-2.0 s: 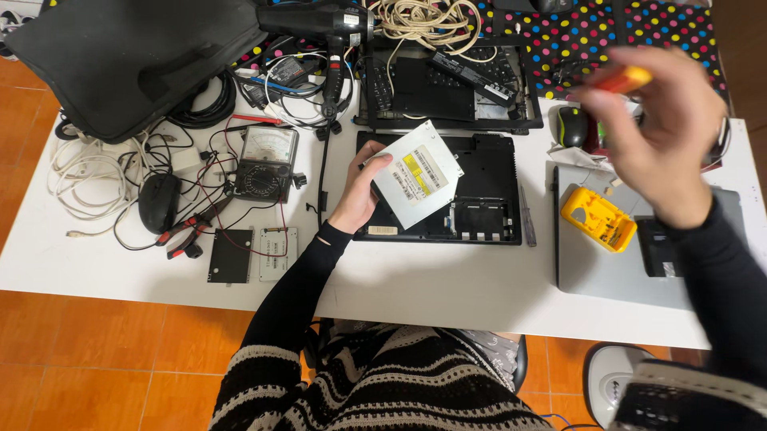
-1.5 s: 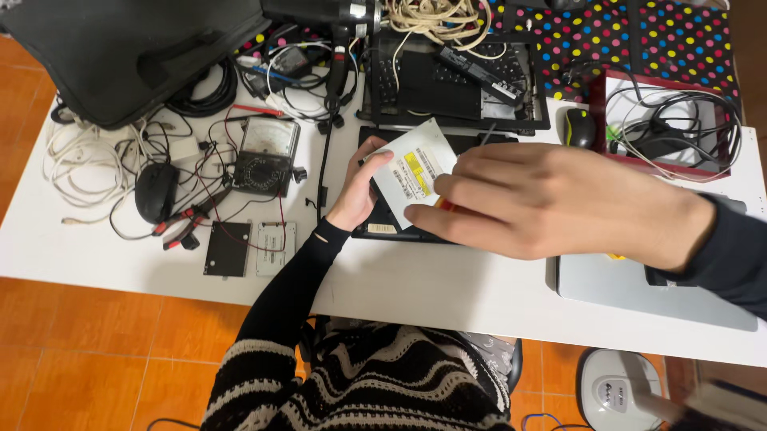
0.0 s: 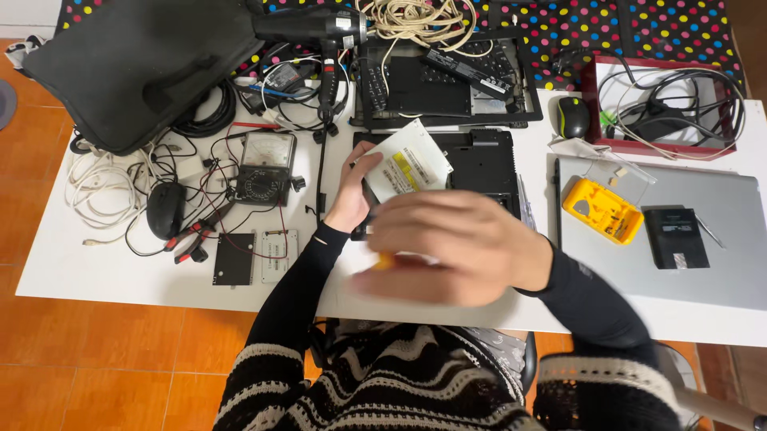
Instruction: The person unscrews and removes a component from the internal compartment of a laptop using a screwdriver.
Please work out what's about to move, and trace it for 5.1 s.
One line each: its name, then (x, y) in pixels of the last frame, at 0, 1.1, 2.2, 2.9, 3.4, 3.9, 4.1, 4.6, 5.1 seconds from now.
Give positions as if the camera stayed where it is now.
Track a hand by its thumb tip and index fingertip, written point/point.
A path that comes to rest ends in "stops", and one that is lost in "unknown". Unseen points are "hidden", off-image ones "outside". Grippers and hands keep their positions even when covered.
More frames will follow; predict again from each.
red and yellow screwdriver: (389, 260) (565, 297) (535, 296) (526, 319) (546, 312) (492, 304) (478, 306) (474, 311) (559, 164)
left hand: (377, 155)/(377, 152) (380, 155)/(380, 157) (384, 156)/(385, 157) (380, 155)/(383, 157) (380, 156)/(383, 157) (382, 158)/(385, 157) (383, 158)/(386, 160) (377, 159)/(386, 144) (390, 170)/(397, 152)
right hand: (387, 276)/(361, 273) (558, 310)/(541, 291) (522, 310)/(507, 296) (574, 325)/(504, 313) (535, 335)/(524, 318) (478, 321)/(466, 312) (506, 314)/(450, 307) (462, 328)/(441, 324) (564, 180)/(583, 159)

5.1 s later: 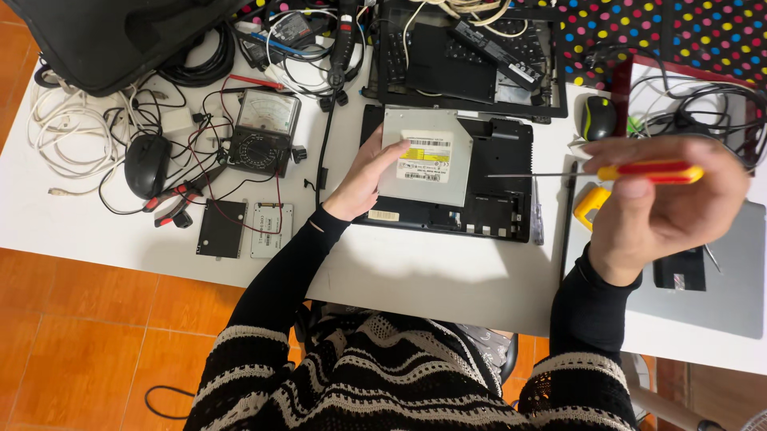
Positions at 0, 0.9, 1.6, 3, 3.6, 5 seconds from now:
silver optical drive with yellow label: (424, 157) (434, 196) (430, 193) (458, 188) (475, 203) (473, 208)
red and yellow screwdriver: (611, 174) (559, 152) (365, 236) (638, 194) (626, 153) (603, 148)
left hand: (402, 147)/(411, 125) (419, 166)/(437, 150) (418, 164)/(436, 151) (457, 152)/(465, 153) (476, 165)/(477, 173) (476, 170)/(474, 180)
right hand: (614, 195)/(642, 171) (574, 172)/(619, 145) (351, 316)/(345, 289) (665, 210)/(712, 196) (648, 169)/(690, 155) (623, 158)/(659, 140)

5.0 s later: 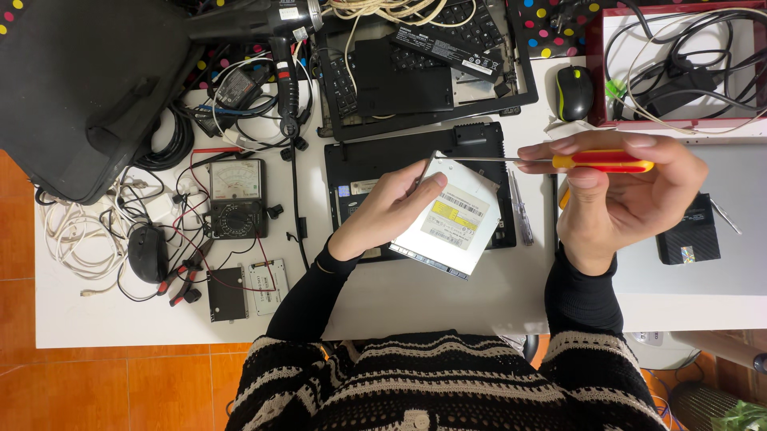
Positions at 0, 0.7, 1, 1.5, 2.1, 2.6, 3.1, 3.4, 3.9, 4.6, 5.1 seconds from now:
silver optical drive with yellow label: (451, 217) (451, 216) (453, 217) (451, 216) (456, 221) (458, 219) (444, 209) (445, 213) (448, 279) stops
red and yellow screwdriver: (564, 162) (549, 175) (558, 166) (541, 175) (545, 154) (545, 157) (475, 145) (456, 155) (459, 151) (468, 140) (471, 141)
left hand: (443, 181)/(449, 184) (445, 180)/(447, 186) (446, 182)/(449, 187) (445, 180)/(450, 182) (450, 183)/(449, 186) (451, 181)/(450, 186) (437, 170)/(423, 165) (438, 174)/(417, 173) (444, 325)/(451, 292) (475, 396)/(485, 362) (471, 401)/(482, 367)
right hand: (585, 176)/(633, 143) (561, 183)/(627, 161) (570, 170)/(626, 145) (549, 171)/(606, 156) (539, 171)/(580, 142) (538, 175)/(564, 140) (479, 147)/(474, 118) (445, 159)/(441, 128) (448, 155)/(441, 130) (458, 149)/(457, 122) (463, 144)/(468, 116)

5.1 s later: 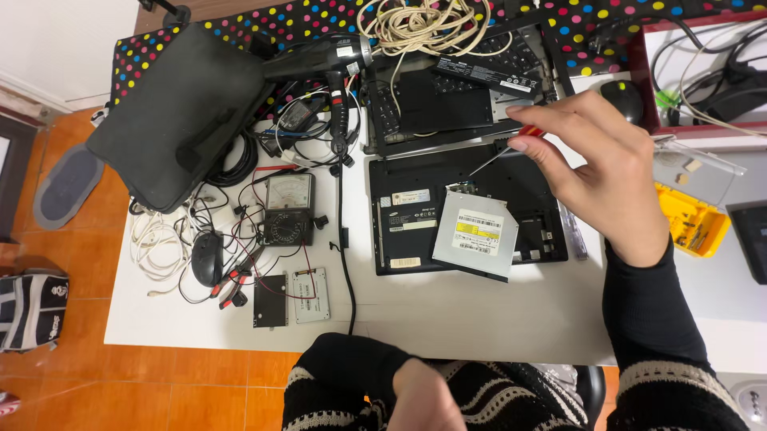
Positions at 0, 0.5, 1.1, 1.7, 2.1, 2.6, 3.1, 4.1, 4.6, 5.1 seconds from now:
silver optical drive with yellow label: (476, 233) (476, 233) (476, 233) (464, 243) (464, 253) (455, 204) (448, 195) (446, 206) (441, 213) (436, 215)
red and yellow screwdriver: (521, 135) (523, 148) (557, 112) (581, 115) (578, 115) (640, 99) (603, 120) (602, 121) (590, 129) (590, 127)
left hand: (529, 401)/(540, 364) (572, 355)/(581, 318) (455, 224)/(443, 175) (435, 262)/(437, 197) (452, 242)/(457, 217) (451, 180)/(457, 162) (446, 165)/(446, 150) (455, 172)/(457, 148) (458, 168)/(453, 149) (456, 163)/(462, 141)
right hand: (514, 140)/(518, 111) (514, 160)/(519, 128) (568, 131)/(581, 100) (575, 112)/(604, 79) (574, 107)/(600, 77) (655, 94)/(718, 43) (633, 117)/(667, 110) (633, 114)/(667, 107) (618, 124)/(661, 105) (617, 131)/(665, 106)

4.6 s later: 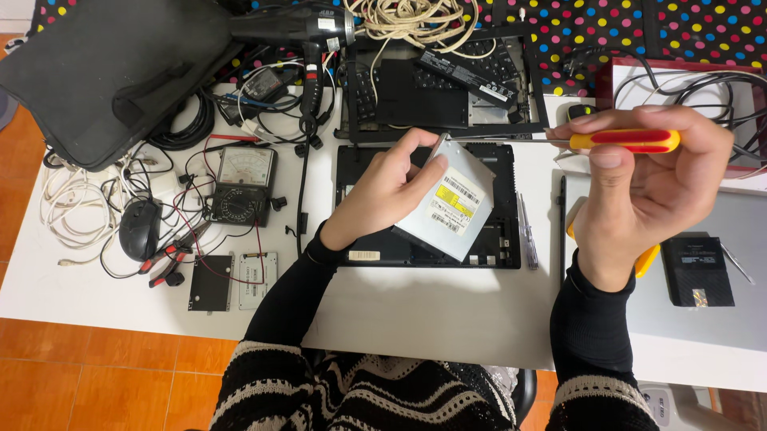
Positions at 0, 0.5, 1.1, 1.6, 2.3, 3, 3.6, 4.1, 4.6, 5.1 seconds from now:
silver optical drive with yellow label: (451, 201) (453, 199) (453, 200) (454, 203) (455, 212) stops
red and yellow screwdriver: (580, 141) (583, 138) (596, 142) (593, 143) (557, 160) (567, 156) (580, 152) stops
left hand: (445, 166)/(439, 148) (445, 161)/(451, 140) (446, 166)/(442, 148) (446, 167)/(443, 151) (452, 171)/(445, 161) (454, 175)/(450, 163) stops
right hand: (607, 138)/(643, 127) (609, 144)/(651, 127) (623, 148)/(673, 129) (613, 153)/(666, 130) (571, 163)/(602, 147) (584, 153)/(617, 138) (599, 157)/(649, 137) (598, 155)/(652, 127) (603, 150)/(652, 115) (597, 148)/(645, 126)

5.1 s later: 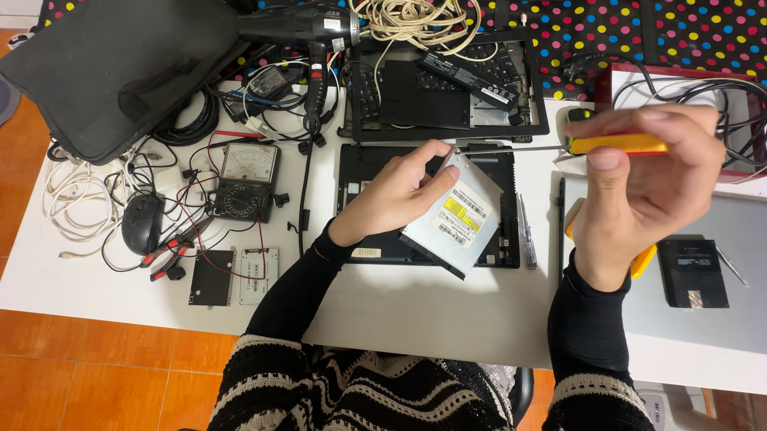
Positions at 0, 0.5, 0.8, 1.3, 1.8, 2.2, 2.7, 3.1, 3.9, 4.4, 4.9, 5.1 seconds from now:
red and yellow screwdriver: (580, 146) (583, 144) (589, 140) (589, 137) (586, 133) (585, 130) (589, 130) (593, 129) (590, 132) (588, 128) (582, 132) (581, 137)
right hand: (597, 143)/(643, 122) (602, 157)/(649, 121) (617, 138)/(665, 111) (607, 139)/(661, 107) (615, 136)/(668, 93) (613, 131)/(656, 92) (617, 132)/(658, 88) (630, 128)/(665, 84) (607, 129)/(658, 96) (608, 127)/(661, 95) (600, 131)/(656, 91) (583, 131)/(640, 103)

